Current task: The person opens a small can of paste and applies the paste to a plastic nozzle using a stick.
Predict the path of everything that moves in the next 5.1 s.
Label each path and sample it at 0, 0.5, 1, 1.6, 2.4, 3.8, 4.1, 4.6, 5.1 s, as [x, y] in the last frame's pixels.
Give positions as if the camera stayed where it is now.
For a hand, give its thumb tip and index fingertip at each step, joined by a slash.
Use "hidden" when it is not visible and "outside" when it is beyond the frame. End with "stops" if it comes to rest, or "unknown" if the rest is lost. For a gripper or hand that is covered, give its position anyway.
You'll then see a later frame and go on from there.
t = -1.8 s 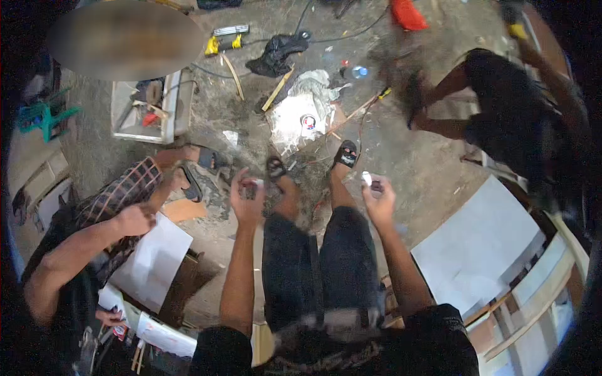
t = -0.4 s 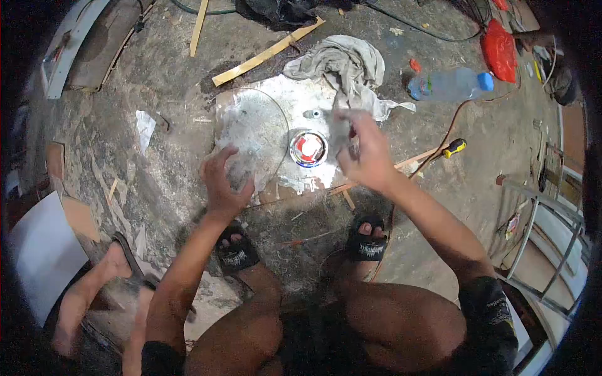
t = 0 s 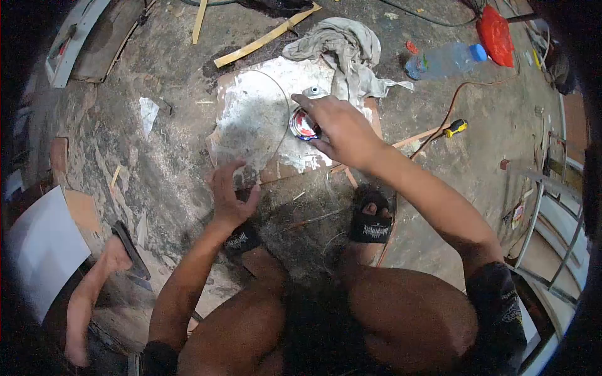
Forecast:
round metal can lid: [302, 122] hidden hidden [308, 122] [330, 156] [338, 153] stops
left hand: [253, 188]/[240, 162] [273, 258]/[264, 229] [271, 257]/[264, 230] [271, 257]/[263, 232] stops
right hand: [316, 138]/[300, 99] [310, 134]/[295, 101] [312, 133]/[297, 106] [311, 151]/[305, 128] [329, 171]/[338, 158] [355, 142]/[362, 136] [357, 139]/[364, 134] [360, 145]/[371, 130] [360, 149]/[369, 133]

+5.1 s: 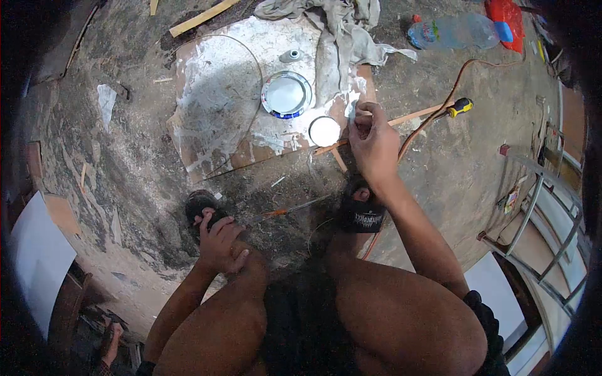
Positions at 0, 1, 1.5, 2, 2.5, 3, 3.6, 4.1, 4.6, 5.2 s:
flat paste-coated stick: [357, 113] [364, 106] [381, 109] [393, 104] [360, 100] [366, 95] [299, 89] hidden hidden [302, 87]
small grey-white plastic nozzle bottle: [291, 55] [291, 55] [296, 49] [299, 33] [104, 159] [203, 135] [242, 131] [232, 131] stops
left hand: [247, 251]/[240, 228] [227, 81]/[233, 45] [283, 57]/[298, 36] [285, 54]/outside [40, 190]/[178, 26] [197, 149]/[184, 61] [238, 144]/[234, 102] [231, 144]/[220, 110] [231, 144]/[216, 111] [231, 143]/[214, 109]
right hand: [351, 127]/[363, 108] [380, 120]/[395, 109] [398, 130]/[417, 113] [413, 128]/[432, 112] [395, 120]/[413, 99] [404, 110]/[419, 90] [307, 101]/[297, 81] [314, 99]/[300, 81] [302, 101]/[288, 83] [325, 90]/[318, 80]

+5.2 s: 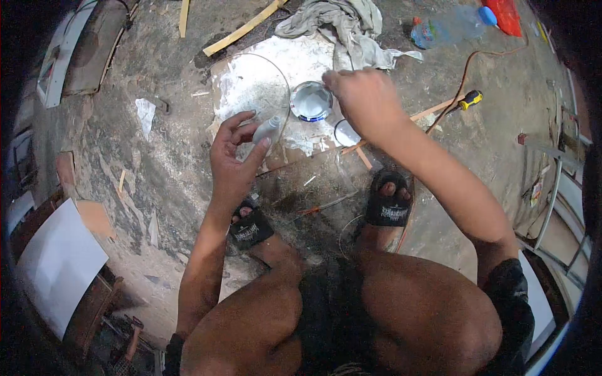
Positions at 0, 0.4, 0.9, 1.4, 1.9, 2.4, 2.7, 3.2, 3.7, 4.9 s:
flat paste-coated stick: [323, 92] [313, 92] [324, 95] [340, 96] [337, 102] [331, 108] [330, 109] [333, 110] [333, 111] [338, 110]
small grey-white plastic nozzle bottle: [266, 131] [267, 132] [269, 132] [283, 124] [285, 122] [287, 119] [289, 119] [291, 118] [292, 118] [283, 121]
left hand: [267, 141]/[251, 114] [269, 142]/[253, 116] [271, 143]/[256, 116] [282, 137]/[267, 109] [286, 133]/[269, 107] [288, 131]/[269, 101] [290, 131]/[273, 100] [292, 129]/[274, 100] [292, 130]/[274, 101] [276, 128]/[257, 113]
right hand: [341, 93]/[335, 85] [322, 94]/[324, 95] [341, 93]/[347, 95] [360, 95]/[366, 102] [362, 99]/[369, 116] [357, 105]/[365, 120] [357, 107]/[363, 118] [361, 110]/[368, 117] [362, 111]/[368, 115] [368, 119]/[371, 115]

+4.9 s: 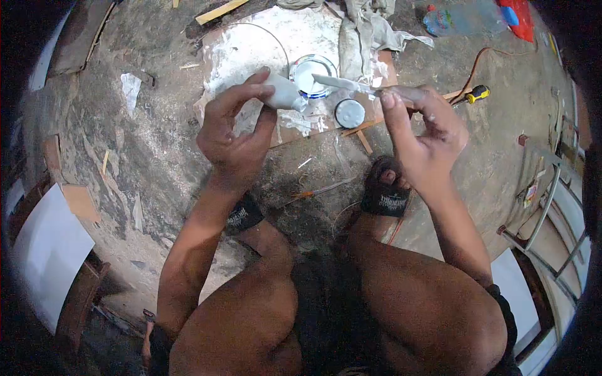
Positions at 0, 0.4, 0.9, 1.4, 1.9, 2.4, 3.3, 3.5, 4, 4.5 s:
flat paste-coated stick: [350, 86] [357, 89] [357, 83] [329, 79] [320, 73] [322, 75] [334, 68] [341, 58] [331, 66] [342, 61]
small grey-white plastic nozzle bottle: [283, 94] [277, 100] [261, 87] [258, 86] [262, 86] [264, 114] [283, 93] [285, 86] [287, 85] [287, 82]
left hand: [274, 103]/[253, 82] [282, 115]/[233, 99] [268, 98]/[217, 81] [264, 97]/[216, 80] [263, 100]/[226, 77] [258, 114]/[247, 77] [280, 93]/[267, 64] [279, 88]/[262, 61] stops
right hand: [385, 99]/[389, 95] [402, 103]/[399, 96] [402, 95]/[400, 90] [340, 90]/[342, 85] [332, 82]/[336, 78] [337, 77]/[340, 76] [357, 62]/[361, 67] [362, 64]/[368, 65] [350, 67]/[358, 71] [375, 59]/[378, 59]

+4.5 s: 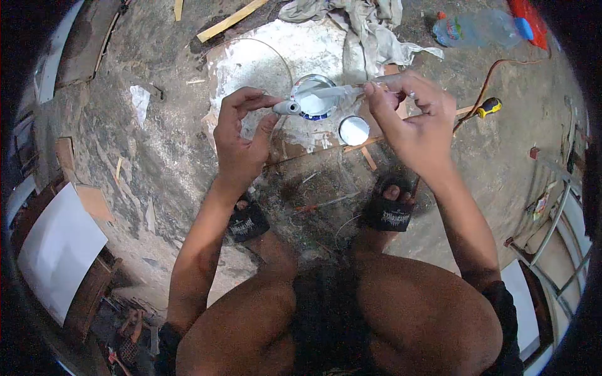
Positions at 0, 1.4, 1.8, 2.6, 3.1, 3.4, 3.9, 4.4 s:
flat paste-coated stick: [337, 91] [332, 109] [332, 110] [329, 117] [329, 123] [328, 124] [321, 121] [328, 91]
small grey-white plastic nozzle bottle: [286, 107] [294, 108] [294, 107] [294, 105] [294, 107] [293, 108] [288, 109] [249, 119]
left hand: [276, 115]/[258, 91] [282, 114]/[268, 89] [284, 113]/[268, 87] [284, 114]/[269, 89] [282, 115]/[268, 90] [280, 116]/[266, 91] [280, 117]/[262, 94] [227, 132]/[229, 119]
right hand: [371, 89]/[375, 88] [366, 111]/[379, 115] [367, 114]/[382, 123] [373, 132]/[377, 125] [372, 142]/[377, 137] [375, 143]/[380, 137] [367, 139]/[369, 131] [347, 97]/[348, 90]

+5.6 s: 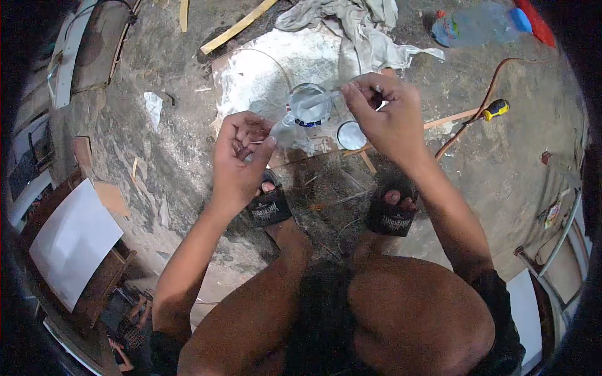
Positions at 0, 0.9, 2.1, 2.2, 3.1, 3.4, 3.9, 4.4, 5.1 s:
flat paste-coated stick: [325, 97] [320, 107] [314, 118] [315, 118] [329, 99] [328, 102] [320, 109] [324, 101] [325, 100]
small grey-white plastic nozzle bottle: [283, 130] [292, 122] [286, 116] [287, 115] [294, 127] [293, 129] [292, 131] [289, 127] [289, 125]
left hand: [270, 141]/[259, 119] [281, 132]/[267, 113] [277, 127]/[259, 109] [277, 128]/[259, 110] [283, 124]/[274, 115] [281, 126]/[271, 117] [280, 128]/[273, 119] [276, 125]/[273, 114] [275, 125]/[272, 114]
right hand: [347, 89]/[352, 93] [349, 101]/[359, 105] [358, 122]/[357, 111] [359, 123]/[358, 112] [351, 106]/[360, 105] [347, 105]/[353, 104] [335, 105]/[338, 109] [348, 95]/[351, 94] [350, 91]/[354, 88]

